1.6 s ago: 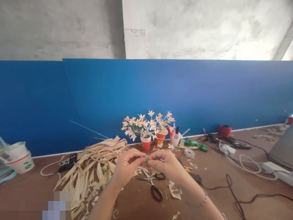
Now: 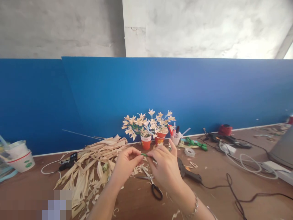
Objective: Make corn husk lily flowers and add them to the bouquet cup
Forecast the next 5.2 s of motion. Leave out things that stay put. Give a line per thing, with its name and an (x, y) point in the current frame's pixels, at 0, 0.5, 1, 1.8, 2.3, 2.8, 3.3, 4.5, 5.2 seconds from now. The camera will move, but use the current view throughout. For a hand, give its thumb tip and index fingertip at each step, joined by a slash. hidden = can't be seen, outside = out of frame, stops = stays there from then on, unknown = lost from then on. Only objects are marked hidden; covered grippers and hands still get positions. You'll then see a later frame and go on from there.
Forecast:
wire lily stem wrapped in green ribbon: (144, 155) (145, 157) (147, 160) (146, 156) (146, 159) (146, 156) (146, 154) (145, 157) (146, 163)
small corn husk lily: hidden hidden hidden hidden hidden hidden hidden (161, 153) (158, 147)
right hand: (150, 154)/(147, 158) (149, 161)/(148, 164) (151, 163)/(150, 161) (150, 156)/(149, 161) (150, 160)/(150, 168) (151, 153)/(149, 158) (150, 153)/(147, 157) (163, 153)/(162, 154) (149, 152)/(148, 155)

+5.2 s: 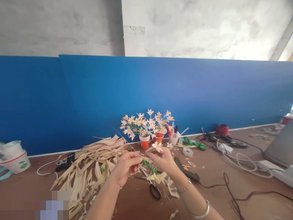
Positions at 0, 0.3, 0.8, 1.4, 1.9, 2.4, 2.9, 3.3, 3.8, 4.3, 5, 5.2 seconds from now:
wire lily stem wrapped in green ribbon: (145, 163) (144, 162) (145, 162) (145, 161) (144, 158) (143, 156) (143, 157) (144, 159) (146, 166) (143, 156) (145, 159) (143, 156)
small corn husk lily: (157, 147) (157, 162) (156, 173) hidden hidden hidden hidden hidden hidden hidden hidden hidden
left hand: (144, 158)/(139, 162) (143, 159)/(138, 161) (143, 159)/(139, 160) (144, 157)/(141, 161) (143, 155)/(139, 160) (144, 154)/(141, 156) (146, 158)/(142, 158) (146, 160)/(144, 161) (145, 163)/(143, 166) (143, 157)/(140, 158) stops
right hand: (148, 152)/(146, 155) (148, 162)/(143, 158) (149, 158)/(142, 159) (149, 160)/(145, 161) (146, 158)/(144, 159) (146, 155)/(142, 158) (147, 157)/(142, 159) (146, 162)/(143, 164) (147, 168)/(144, 170) (147, 157)/(144, 162) (147, 161)/(145, 160) (148, 156)/(146, 161)

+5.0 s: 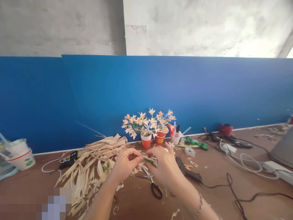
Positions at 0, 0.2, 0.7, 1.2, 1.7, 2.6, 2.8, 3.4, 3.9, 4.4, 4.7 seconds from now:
right hand: (148, 160)/(147, 159) (149, 155)/(147, 160) (150, 152)/(149, 157) (149, 154)/(147, 159) (149, 154)/(147, 159) (148, 158)/(148, 162) (151, 155)/(149, 161) (149, 158)/(148, 163) (147, 168)/(148, 167) (146, 162)/(146, 163) (148, 160)/(147, 163)

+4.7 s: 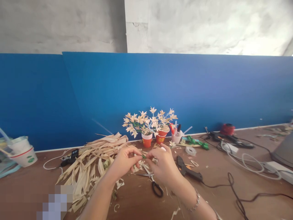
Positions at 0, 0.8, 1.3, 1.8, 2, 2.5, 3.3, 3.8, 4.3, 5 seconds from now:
wire lily stem wrapped in green ribbon: (144, 156) (146, 163) (145, 163) (147, 162) (148, 161) (148, 160) (147, 167) (147, 161) (145, 156) (144, 155)
small corn husk lily: (173, 144) (173, 144) (173, 144) (173, 144) (173, 144) (171, 141) (158, 164) hidden hidden hidden
left hand: (144, 157)/(142, 157) (145, 160)/(143, 160) (144, 160)/(143, 160) (144, 155)/(142, 159) (144, 155)/(143, 158) (144, 154)/(142, 156) (146, 161)/(145, 163) (146, 156)/(143, 158) (147, 155)/(145, 159) (145, 157)/(143, 156)
right hand: (149, 159)/(148, 162) (148, 166)/(149, 171) (148, 166)/(148, 168) (172, 151)/(172, 155) (174, 150)/(172, 151) (170, 147)/(170, 147) (150, 165)/(144, 160) (158, 151)/(151, 147) (151, 157)/(144, 160) (148, 156)/(142, 160)

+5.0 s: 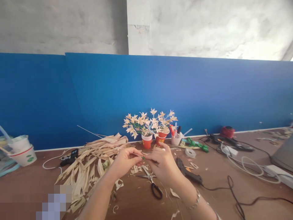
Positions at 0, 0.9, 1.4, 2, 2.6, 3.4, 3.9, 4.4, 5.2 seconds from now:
left hand: (145, 158)/(143, 157) (148, 159)/(143, 159) (144, 162)/(138, 166) (144, 157)/(136, 163) (140, 161)/(140, 162) (145, 154)/(145, 157) (146, 156)/(142, 160) stops
right hand: (148, 158)/(142, 161) (150, 157)/(147, 161) (151, 156)/(149, 159) (152, 156)/(150, 158) (150, 158)/(148, 163) (148, 159)/(147, 161) (146, 164)/(146, 163) (147, 161)/(146, 164) (148, 160)/(146, 163)

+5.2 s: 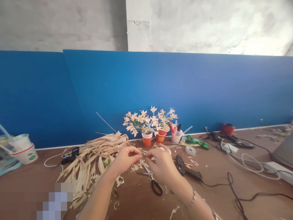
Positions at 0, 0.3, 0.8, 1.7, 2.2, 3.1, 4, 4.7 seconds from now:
wire lily stem wrapped in green ribbon: (144, 155) (145, 154) (146, 159) (136, 154) (131, 144) (132, 144) (147, 153) (146, 154)
left hand: (144, 156)/(142, 158) (144, 154)/(143, 158) (145, 155)/(142, 159) (132, 148)/(132, 152) (126, 140)/(125, 142) (128, 142)/(127, 142) (146, 151)/(145, 156) (145, 152)/(143, 157)
right hand: (148, 157)/(146, 161) (148, 158)/(147, 160) (147, 160)/(147, 163) (153, 151)/(148, 154) (176, 132)/(173, 130) (167, 136)/(163, 135) (151, 155)/(148, 156) (149, 157)/(148, 161)

